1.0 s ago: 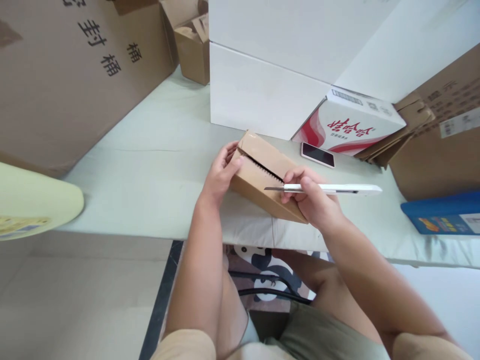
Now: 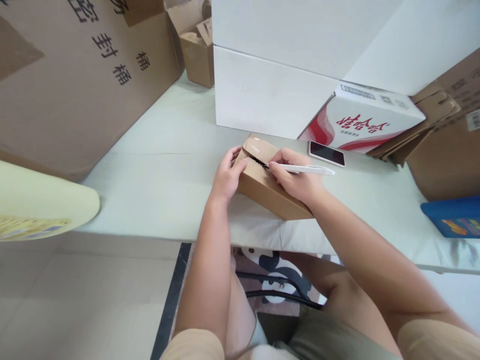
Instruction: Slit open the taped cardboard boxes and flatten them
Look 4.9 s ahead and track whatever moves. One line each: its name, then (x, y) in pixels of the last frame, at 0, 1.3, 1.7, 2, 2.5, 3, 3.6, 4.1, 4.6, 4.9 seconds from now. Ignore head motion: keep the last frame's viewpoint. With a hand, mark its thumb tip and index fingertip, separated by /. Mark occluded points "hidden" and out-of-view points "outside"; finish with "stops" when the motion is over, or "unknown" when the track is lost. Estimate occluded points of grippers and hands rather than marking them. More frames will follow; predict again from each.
white utility knife: (300, 169) (375, 192) (347, 182) (312, 177) (311, 176) (310, 176) (313, 178) stops
right hand: (269, 166)/(272, 172) (332, 183)/(328, 189) (301, 172)/(301, 179) (276, 170)/(277, 174) stops

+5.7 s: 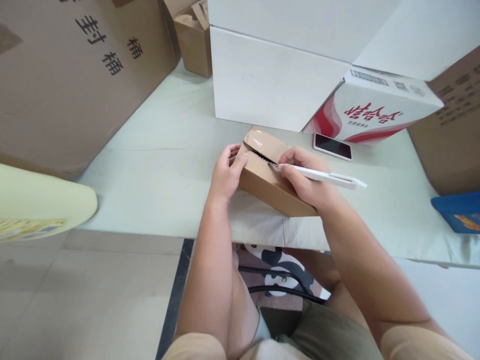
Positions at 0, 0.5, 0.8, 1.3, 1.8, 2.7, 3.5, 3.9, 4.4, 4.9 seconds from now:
small taped brown cardboard box: (273, 176) (273, 174) (273, 173) (272, 173) (273, 172) (274, 173) (287, 178) (309, 186) (325, 191) (338, 195)
white utility knife: (319, 175) (320, 176) (320, 176) (322, 177) (324, 177) hidden (425, 204) (371, 211) (386, 218) (410, 224)
left hand: (246, 152)/(244, 149) (246, 153)/(244, 149) (246, 152)/(244, 149) (247, 152)/(243, 149) (246, 152)/(242, 148) (243, 157)/(238, 150) (249, 157)/(255, 139) (263, 165)/(272, 146) (277, 173)/(282, 154) (284, 176)/(287, 157)

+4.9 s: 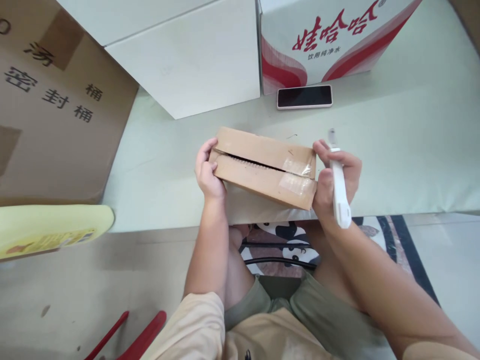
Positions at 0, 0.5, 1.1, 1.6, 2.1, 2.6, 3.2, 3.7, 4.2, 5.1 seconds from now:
white utility knife: (339, 184) (340, 186) (359, 195) (375, 205) (369, 202) (357, 207) (362, 203) (369, 209) (404, 217) (376, 199)
left hand: (214, 163)/(215, 142) (214, 162)/(220, 143) (222, 163)/(226, 156) (222, 167)/(227, 157) (222, 167)/(227, 158) (221, 169)/(227, 159) (221, 168)/(227, 158) (221, 168)/(228, 159) (223, 165)/(231, 159) (255, 177)/(241, 164)
right hand: (322, 171)/(325, 160) (312, 177)/(325, 168) (331, 179)/(340, 170) (334, 187)/(335, 180) (317, 179)/(330, 193) (315, 178)/(324, 192) (316, 183)/(326, 191) (316, 182)/(329, 192) (341, 183)/(356, 198) (351, 181)/(342, 167)

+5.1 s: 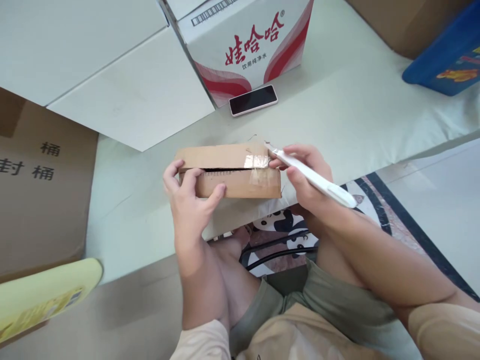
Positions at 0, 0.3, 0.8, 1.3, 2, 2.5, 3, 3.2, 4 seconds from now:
small taped brown cardboard box: (229, 171) (229, 182) (230, 183) (230, 183) (231, 183) (231, 182) (232, 180) (231, 180) (149, 152)
white utility knife: (312, 176) (350, 186) (334, 204) (331, 206) (307, 214) (316, 201) (332, 185) (347, 179) (333, 171)
left hand: (222, 186)/(207, 178) (224, 192)/(202, 184) (223, 190)/(204, 183) (223, 190)/(203, 184) (224, 190)/(206, 185) (222, 188)/(207, 183) (220, 186)/(206, 182) (216, 196)/(195, 183) (147, 180)/(171, 158)
right hand: (287, 168)/(282, 157) (317, 174)/(295, 175) (274, 190)/(289, 198) (271, 188)/(284, 201) (265, 191)/(278, 203) (268, 184)/(279, 194) (275, 177)/(289, 188) (293, 165)/(303, 181) (307, 156)/(296, 153)

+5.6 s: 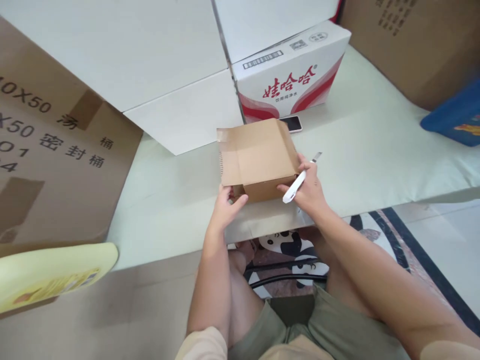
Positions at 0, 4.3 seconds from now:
small taped brown cardboard box: (259, 160) (257, 190)
white utility knife: (299, 181) (345, 173)
left hand: (247, 194)/(238, 191) (198, 179)/(214, 177)
right hand: (277, 187)/(297, 172) (321, 165)/(313, 169)

